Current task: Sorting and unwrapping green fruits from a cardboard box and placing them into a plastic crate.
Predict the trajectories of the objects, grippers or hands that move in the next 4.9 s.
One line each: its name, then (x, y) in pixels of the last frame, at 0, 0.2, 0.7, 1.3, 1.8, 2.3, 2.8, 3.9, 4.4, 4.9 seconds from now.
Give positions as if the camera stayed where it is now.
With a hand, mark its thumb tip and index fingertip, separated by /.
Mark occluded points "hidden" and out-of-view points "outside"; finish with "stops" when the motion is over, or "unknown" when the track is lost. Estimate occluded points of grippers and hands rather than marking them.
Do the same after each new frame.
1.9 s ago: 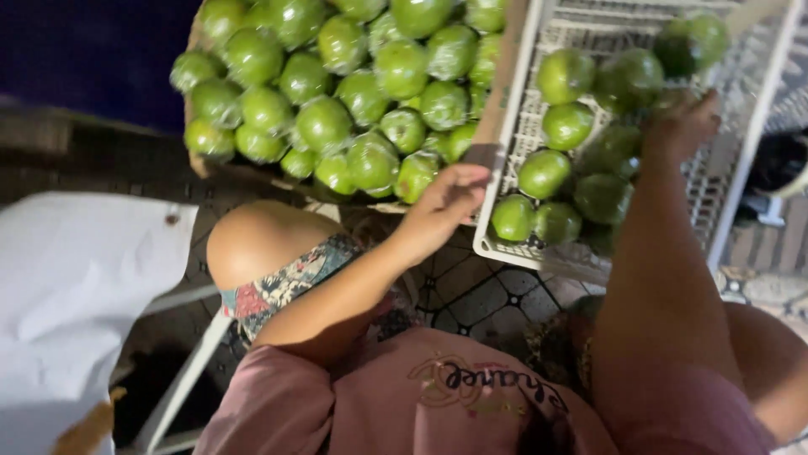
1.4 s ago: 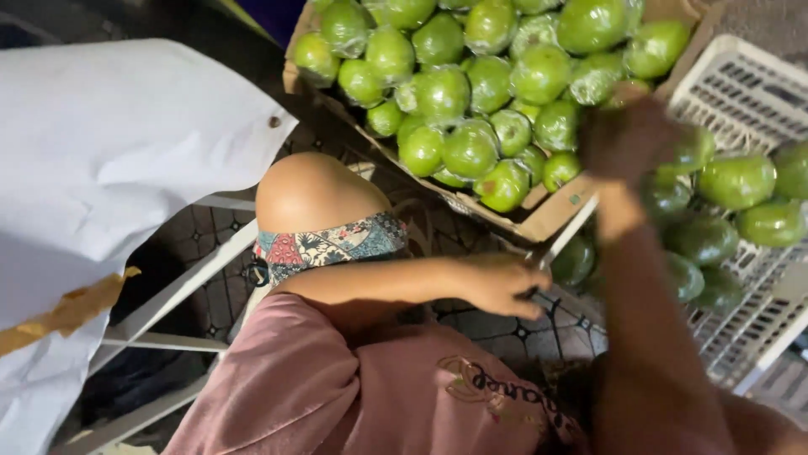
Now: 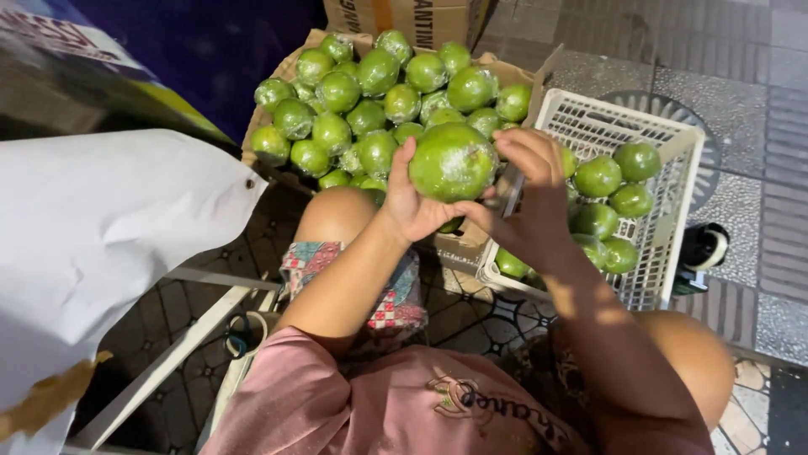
large green fruit in clear plastic wrap: (452, 162) (454, 169) (461, 179) (469, 179) (458, 177) (474, 196) (470, 192) (463, 183) (477, 192) (480, 196)
left hand: (412, 129)/(471, 140) (415, 141)/(464, 146) (417, 161)/(463, 153) (460, 200)/(462, 142) (432, 187)/(460, 144) (434, 186)/(490, 166) (435, 166)/(492, 178) (431, 161)/(483, 168) (453, 168)/(495, 178) (456, 169)/(502, 186)
right hand: (452, 207)/(496, 144) (461, 202)/(480, 167) (502, 195)/(504, 200) (510, 207)/(543, 196) (627, 158)/(591, 184) (510, 201)/(523, 182) (549, 186)/(531, 194) (570, 176)/(573, 175) (555, 161)/(559, 165) (511, 186)/(503, 191)

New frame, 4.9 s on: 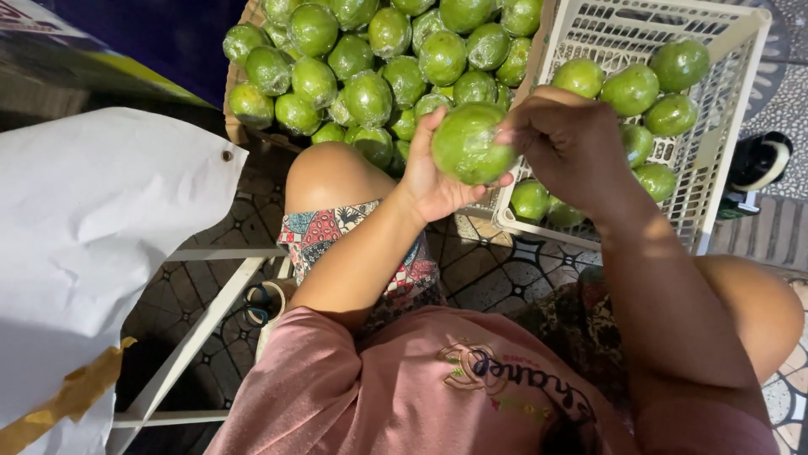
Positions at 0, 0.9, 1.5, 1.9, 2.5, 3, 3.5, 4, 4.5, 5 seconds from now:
large green fruit in clear plastic wrap: (473, 143) (505, 205) (464, 163) (495, 159) (491, 152) (475, 140) (491, 136) (509, 131) (509, 137) (513, 155)
left hand: (444, 113)/(501, 126) (503, 170)/(521, 170) (447, 111)/(458, 118) (454, 119)/(460, 116) (439, 116)/(447, 126) (422, 102)/(434, 114) (458, 110)/(456, 108) (471, 129)/(466, 122) (460, 142)/(463, 133) (475, 147)/(477, 108)
right hand: (508, 128)/(498, 136) (477, 154)/(479, 158) (449, 199)/(444, 141) (508, 164)/(496, 104) (500, 145)/(506, 102) (471, 183)/(512, 92) (523, 141)/(488, 119) (542, 119)/(509, 90) (503, 164)/(532, 93) (539, 156)/(517, 118)

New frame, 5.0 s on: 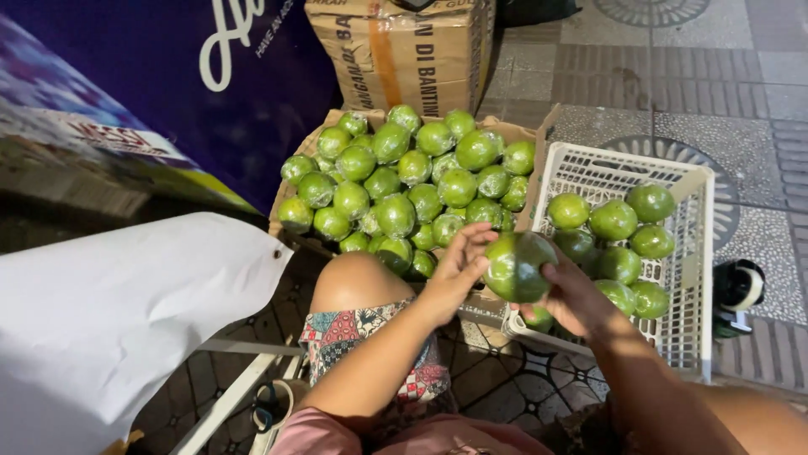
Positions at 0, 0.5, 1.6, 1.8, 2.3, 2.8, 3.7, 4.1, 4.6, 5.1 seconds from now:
large green fruit in clear plastic wrap: (520, 267) (538, 291) (514, 287) (514, 289) (525, 289) (528, 282) (467, 241) (450, 239) stops
left hand: (489, 258)/(489, 229) (515, 258)/(545, 283) (504, 261)/(517, 276) (505, 262)/(516, 277) (515, 256)/(523, 285) (517, 248)/(529, 273) (461, 239)/(454, 211) (451, 241)/(434, 213) (422, 243)/(433, 215) (450, 249)/(427, 216)
right hand: (542, 268)/(520, 237) (578, 268)/(579, 249) (712, 308)/(712, 321) (731, 312)/(732, 321) (726, 337)/(722, 340) (718, 352)/(710, 353) (483, 250)/(481, 200) (452, 259)/(450, 221) (453, 255)/(448, 236) (453, 253)/(457, 238)

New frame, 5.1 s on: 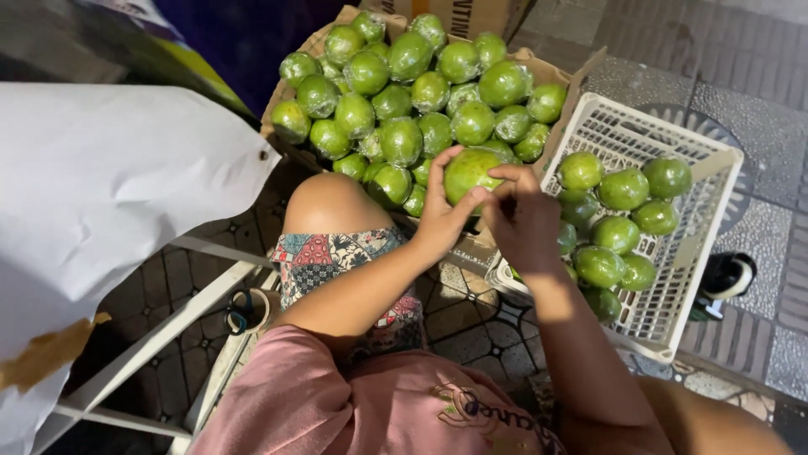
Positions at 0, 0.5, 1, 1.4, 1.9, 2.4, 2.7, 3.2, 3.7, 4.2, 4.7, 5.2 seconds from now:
large green fruit in clear plastic wrap: (477, 179) (464, 181) (478, 188) (458, 182) (465, 207) (472, 201) (470, 195) (477, 201) (473, 196) (467, 184) (465, 189) (484, 203)
left hand: (478, 190)/(457, 149) (463, 192)/(439, 150) (468, 212)/(459, 145) (432, 145)/(484, 159) (451, 169)/(485, 174) (457, 169)/(486, 176) (450, 158)/(481, 173) (461, 164)/(483, 176) (456, 160)/(483, 172) (443, 149)/(478, 163) (440, 149)/(477, 164) (467, 168)/(494, 175)
right hand: (483, 195)/(491, 178) (478, 198)/(500, 175) (492, 190)/(491, 159) (442, 230)/(486, 168) (494, 195)/(488, 176) (519, 194)/(515, 200) (536, 188)/(538, 168) (516, 187)/(513, 188) (551, 201)/(533, 209) (515, 195)/(522, 204) (452, 244)/(503, 156) (508, 191)/(504, 199)

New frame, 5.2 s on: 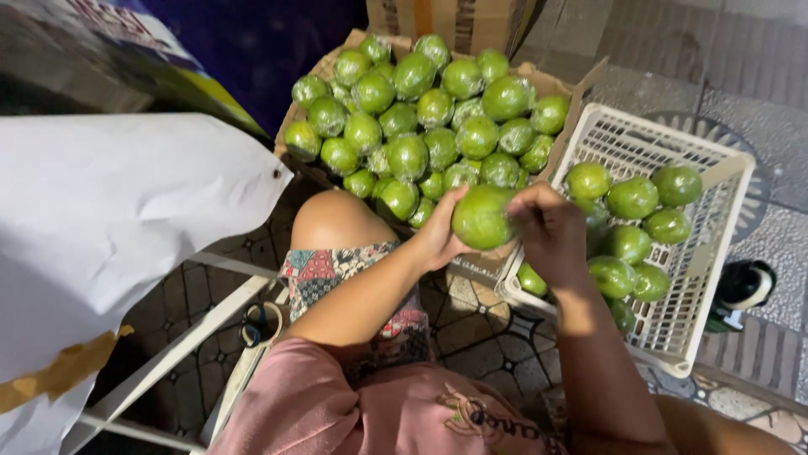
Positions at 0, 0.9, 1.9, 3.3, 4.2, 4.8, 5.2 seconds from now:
large green fruit in clear plastic wrap: (486, 216) (481, 237) (478, 213) (483, 221) (487, 217) (493, 219) (493, 220)
left hand: (468, 182)/(496, 188) (474, 200)/(484, 204) (446, 170)/(456, 181) (468, 197)/(461, 198) (465, 197)/(465, 187) (467, 209)/(467, 204) (465, 212)/(464, 206)
right hand: (508, 203)/(504, 212) (465, 241)/(474, 206) (514, 187)/(466, 189) (514, 208)/(487, 192) (505, 211)/(495, 185) (512, 212)/(493, 182) (509, 218)/(492, 181)

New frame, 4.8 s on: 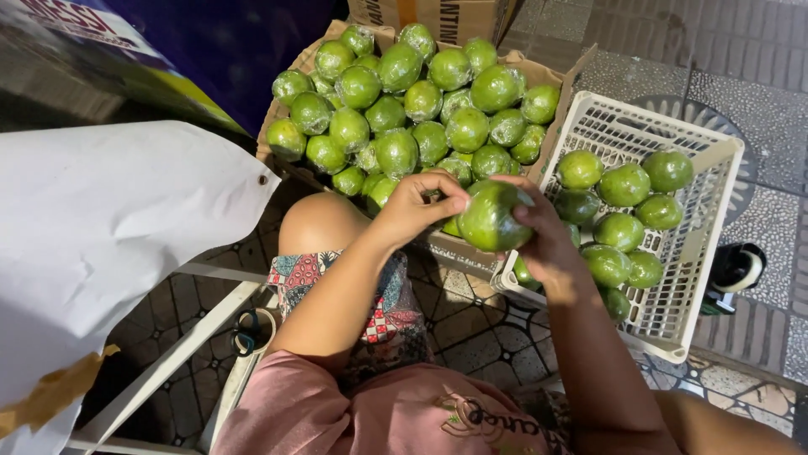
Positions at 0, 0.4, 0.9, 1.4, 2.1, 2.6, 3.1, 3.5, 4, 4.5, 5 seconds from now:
large green fruit in clear plastic wrap: (495, 216) (496, 218) (491, 216) (496, 224) (527, 230) (517, 237) (527, 237) (534, 235) (516, 234) (476, 170) (416, 143)
left hand: (467, 206)/(467, 201) (466, 210)/(464, 204) (457, 207)/(455, 200) (468, 195)/(511, 218) (506, 197)/(539, 229) (502, 204)/(526, 238) (510, 205)/(531, 234) (518, 203)/(540, 231) (496, 200)/(525, 230) (467, 165)/(471, 152) (423, 141)/(420, 118)
right hand: (515, 209)/(493, 177) (513, 215)/(492, 177) (502, 219)/(488, 178) (501, 242)/(505, 176) (717, 298)/(717, 301) (700, 279)/(689, 287) (698, 304)/(695, 304) (684, 300)/(682, 300) (706, 325)/(706, 323) (577, 156)/(575, 162) (427, 164)/(428, 145)

